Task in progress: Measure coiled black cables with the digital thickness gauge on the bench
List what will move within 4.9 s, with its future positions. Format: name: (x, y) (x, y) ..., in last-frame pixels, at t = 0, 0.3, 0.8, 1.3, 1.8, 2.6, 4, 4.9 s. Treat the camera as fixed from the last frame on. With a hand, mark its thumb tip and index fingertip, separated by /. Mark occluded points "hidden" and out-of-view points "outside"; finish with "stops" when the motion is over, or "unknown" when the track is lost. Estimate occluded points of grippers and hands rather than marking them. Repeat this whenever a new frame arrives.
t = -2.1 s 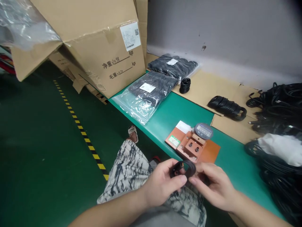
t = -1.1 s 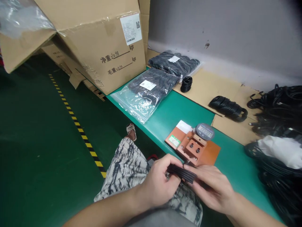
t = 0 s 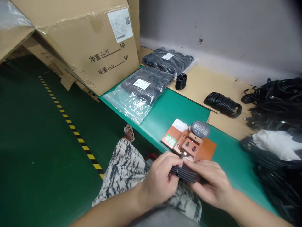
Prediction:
small coiled black cable: (185, 173) (185, 172) (186, 169) (186, 168) (186, 167) (186, 167) (181, 169) (184, 168)
left hand: (173, 170)/(184, 167) (175, 169)/(185, 166) (176, 166)/(185, 162) (177, 164)/(186, 162) (178, 164)/(186, 161) (178, 163)/(186, 161) (192, 177)/(189, 168) (188, 173)/(190, 171)
right hand: (190, 176)/(184, 162) (190, 175)/(185, 160) (191, 172)/(185, 159) (194, 170)/(186, 157) (193, 170)/(186, 157) (193, 169)/(186, 158) (189, 174)/(196, 180) (192, 173)/(193, 176)

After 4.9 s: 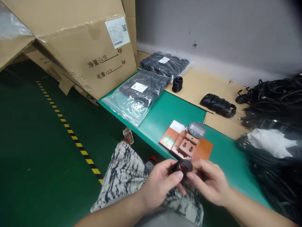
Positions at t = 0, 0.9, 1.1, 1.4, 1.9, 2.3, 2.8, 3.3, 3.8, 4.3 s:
small coiled black cable: (182, 168) (176, 167) (175, 166) (177, 168) (178, 169) (178, 170) (177, 165) (175, 163) (174, 161) (175, 159)
left hand: (185, 173)/(187, 171) (178, 165)/(179, 168) (184, 178)/(180, 169) (188, 181)/(186, 164) (183, 174)/(185, 175) (180, 175)/(183, 176) (177, 169)/(181, 168) (176, 165)/(178, 166) (176, 162)/(178, 164) (177, 162)/(179, 163)
right hand: (190, 173)/(191, 177) (189, 176)/(177, 167) (187, 174)/(176, 164) (189, 175)/(179, 165) (187, 173)/(178, 162) (188, 174)/(178, 163) (187, 169)/(177, 160) (186, 169)/(177, 159) (186, 167)/(177, 157) (187, 163)/(178, 155)

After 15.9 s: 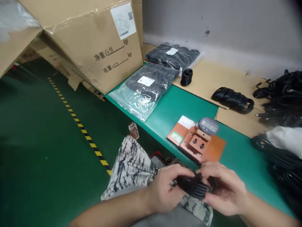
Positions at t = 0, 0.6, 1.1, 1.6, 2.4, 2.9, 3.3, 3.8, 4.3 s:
small coiled black cable: (193, 187) (196, 181) (195, 178) (192, 178) (191, 181) (196, 191) (196, 189) (194, 186) (198, 189)
left hand: (188, 184)/(195, 178) (198, 196)/(195, 187) (192, 191)/(192, 169) (184, 178)/(191, 168) (190, 178)/(185, 171) (188, 196)/(191, 180) (190, 204)/(192, 183) (191, 185)/(184, 191) (193, 189)/(181, 191)
right hand: (204, 195)/(200, 179) (204, 190)/(199, 190) (202, 181)/(203, 184) (200, 183)/(199, 186) (199, 179)/(198, 180) (197, 185)/(198, 186) (198, 183)/(196, 185) (196, 181)/(192, 180) (207, 187)/(198, 184)

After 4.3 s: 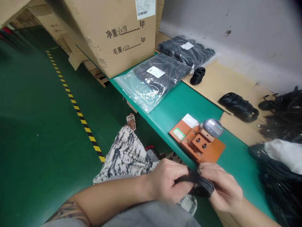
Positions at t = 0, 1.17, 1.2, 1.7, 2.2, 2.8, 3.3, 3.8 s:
small coiled black cable: (196, 183) (194, 162) (194, 162) (194, 161) (196, 159) (196, 157) stops
left hand: (190, 183)/(178, 183) (189, 160)/(179, 163) (189, 160)/(179, 163) (190, 158)/(180, 163) (191, 156)/(182, 164) (193, 154)/(184, 164) (195, 154)/(186, 165) (197, 152)/(188, 163)
right hand: (207, 182)/(198, 179) (207, 165)/(195, 157) (207, 165)/(195, 157) (210, 166)/(196, 153) (209, 166)/(198, 157) (217, 159)/(212, 167) (206, 162)/(209, 183) (205, 162)/(215, 182)

